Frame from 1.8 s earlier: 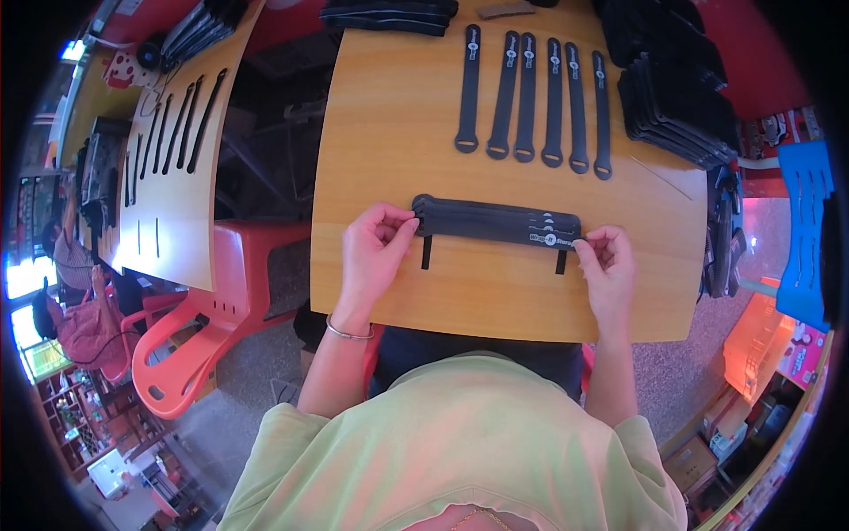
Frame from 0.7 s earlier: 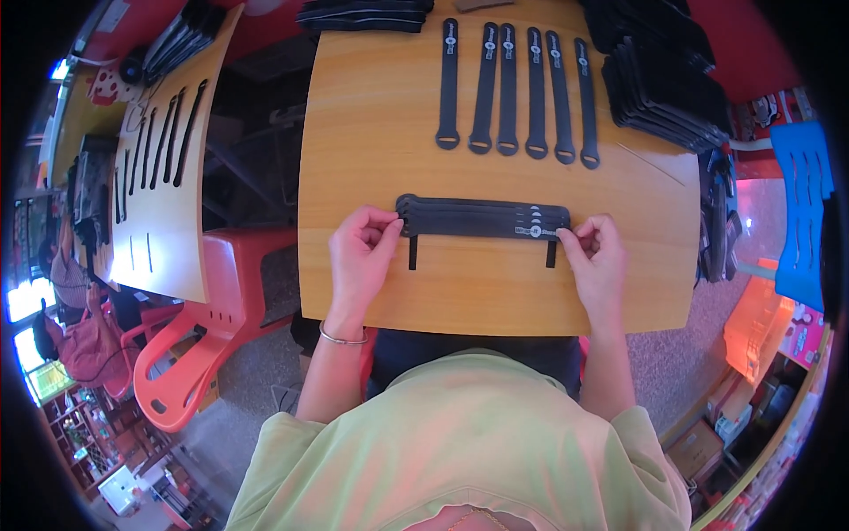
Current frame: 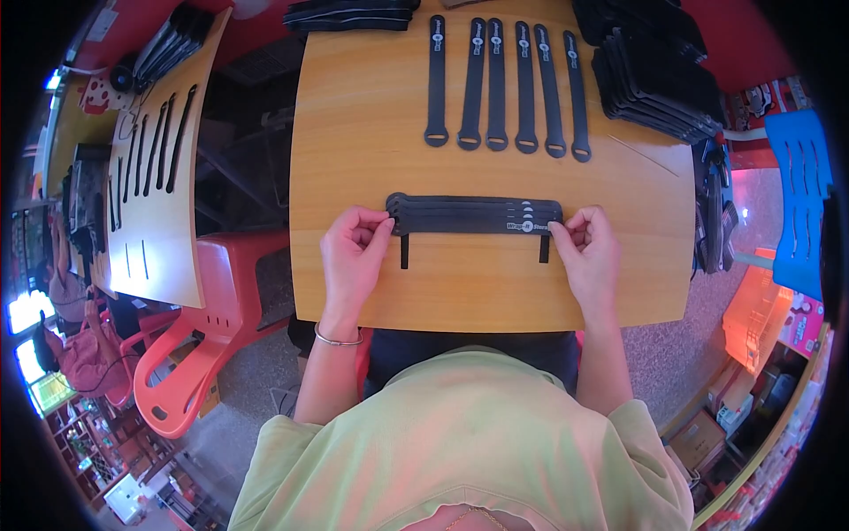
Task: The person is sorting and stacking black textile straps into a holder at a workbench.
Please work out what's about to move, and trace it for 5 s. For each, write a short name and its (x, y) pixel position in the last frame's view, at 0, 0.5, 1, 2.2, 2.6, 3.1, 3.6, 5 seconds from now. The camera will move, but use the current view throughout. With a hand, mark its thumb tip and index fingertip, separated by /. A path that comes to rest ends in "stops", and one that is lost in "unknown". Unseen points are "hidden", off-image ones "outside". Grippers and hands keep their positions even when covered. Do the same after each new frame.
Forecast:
black strap with white logo: (436, 80) (436, 80) (436, 80) (409, 86) (500, 274) (489, 260) (478, 234) (477, 230)
left hand: (392, 220)/(389, 218) (392, 220)/(389, 218) (394, 219)/(389, 217) (420, 131)/(404, 107) (434, 267)/(454, 256) (410, 260)/(417, 240) (393, 232)/(395, 222) (393, 225)/(389, 222)
right hand: (557, 222)/(575, 224) (557, 222)/(575, 225) (557, 222)/(573, 221) (554, 215)/(578, 210) (555, 261)/(589, 192) (561, 258)/(558, 245) (567, 237)/(565, 224) (562, 231)/(577, 228)

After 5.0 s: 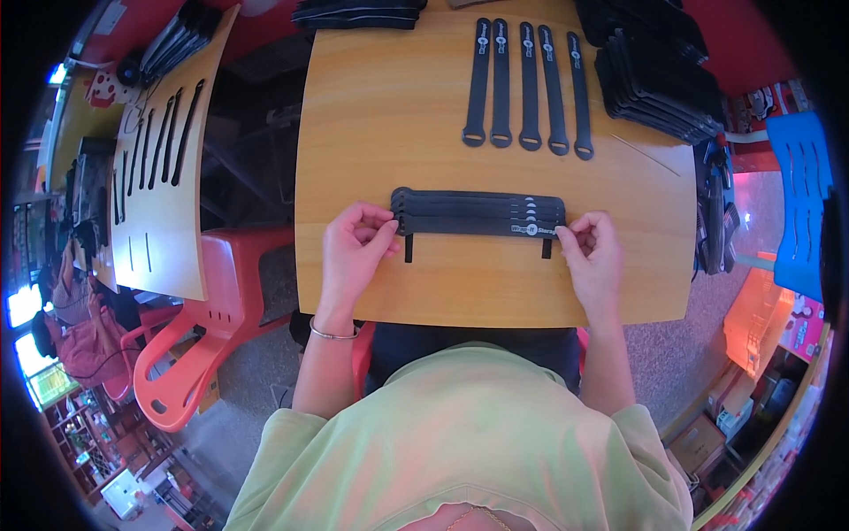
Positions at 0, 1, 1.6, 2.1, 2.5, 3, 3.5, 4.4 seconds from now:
black strap with white logo: (478, 81) (478, 81) (478, 81) (478, 81) (448, 80) (469, 157) (489, 255) (480, 236)
right hand: (563, 227)/(578, 225) (562, 224)/(577, 226) (562, 224)/(576, 218) (573, 224)/(584, 209) unknown

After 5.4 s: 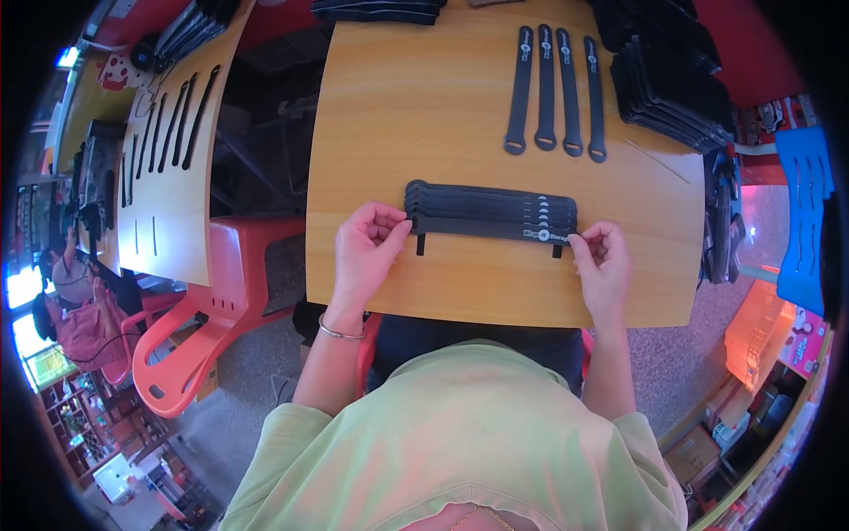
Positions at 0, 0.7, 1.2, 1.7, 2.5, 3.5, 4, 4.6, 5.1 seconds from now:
left hand: (410, 220)/(405, 216) (410, 221)/(404, 217) (410, 221)/(405, 218) (409, 221)/(405, 218) (409, 220)/(405, 217) (419, 226)/(413, 209) (513, 283)/(514, 207) unknown
right hand: (576, 235)/(590, 233) (574, 234)/(587, 234) (574, 232)/(587, 234) (572, 231)/(586, 233) (572, 230)/(583, 233) (571, 228)/(589, 222) (574, 235)/(584, 221) (574, 237)/(569, 212) (573, 237)/(567, 205)

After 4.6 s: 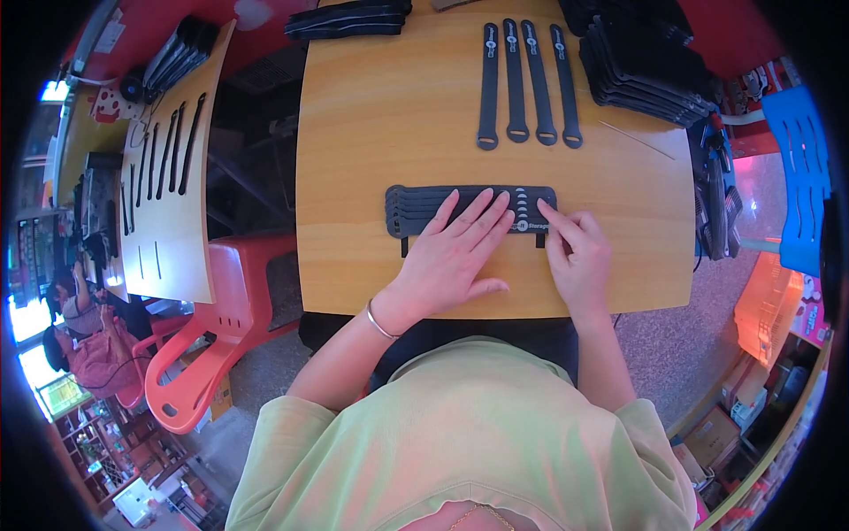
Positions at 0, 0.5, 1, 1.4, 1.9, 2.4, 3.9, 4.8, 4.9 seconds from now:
black strap with white logo: (488, 85) (488, 85) (445, 72) (526, 193) (491, 263) (477, 248) (476, 233) stops
right hand: (559, 226)/(550, 202) (558, 226)/(548, 195) (560, 227)/(552, 196) (564, 233)/(582, 185) (574, 254)/(577, 240) (563, 245)/(559, 233) (560, 232)/(572, 223) (557, 227)/(570, 223) (557, 226)/(569, 223)

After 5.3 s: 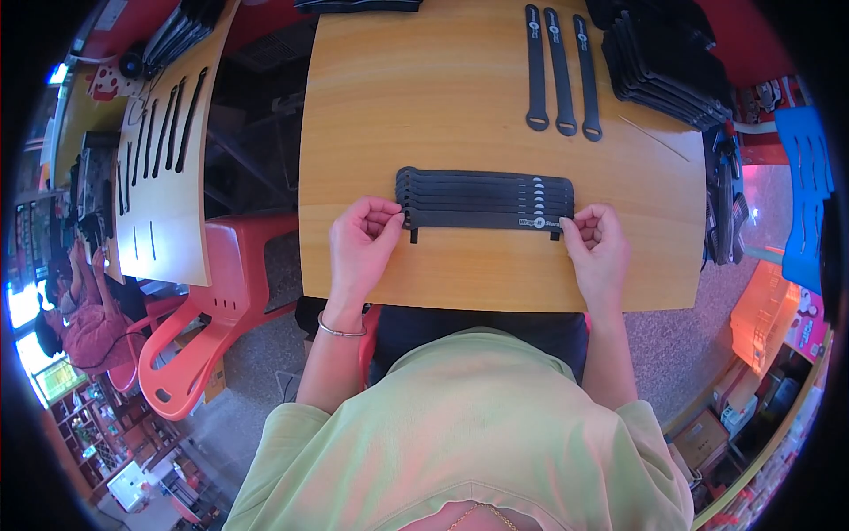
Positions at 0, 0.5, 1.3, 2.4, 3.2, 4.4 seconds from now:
black strap with white logo: (536, 66) (536, 66) (536, 66) (536, 66) (536, 66) (522, 261)
left hand: (402, 213)/(400, 208) (402, 214)/(399, 209) (401, 213)/(398, 208) (540, 292)/(538, 224) (544, 111)/(536, 82) (446, 268)/(464, 256)
right hand: (569, 218)/(583, 215) (568, 217)/(583, 215) (566, 217)/(581, 212) (573, 215)/(581, 205) (579, 217)/(586, 206) (594, 241)/(606, 211)

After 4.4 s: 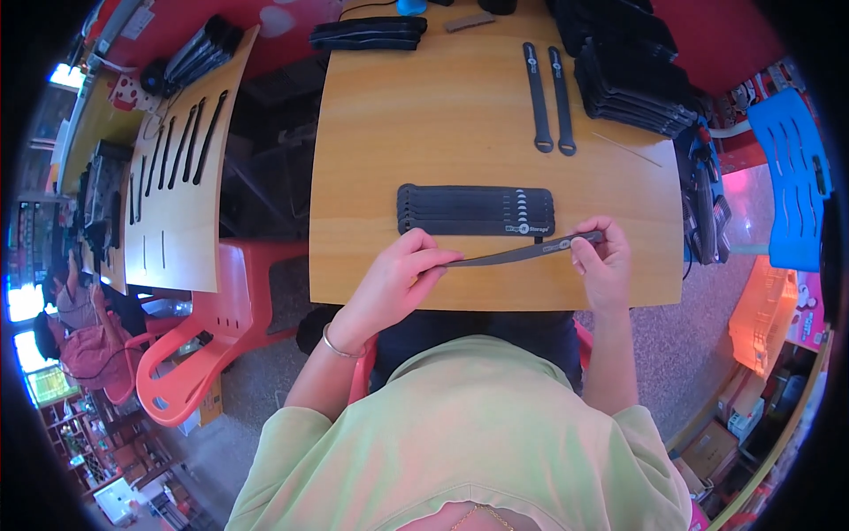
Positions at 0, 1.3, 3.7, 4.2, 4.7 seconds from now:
black strap with white logo: (511, 256) (480, 234) stops
left hand: (444, 268)/(460, 256) (404, 234)/(402, 228) (405, 231)/(400, 230) unknown
right hand: (575, 239)/(584, 212) (559, 237)/(566, 227) (550, 232)/(563, 228) stops

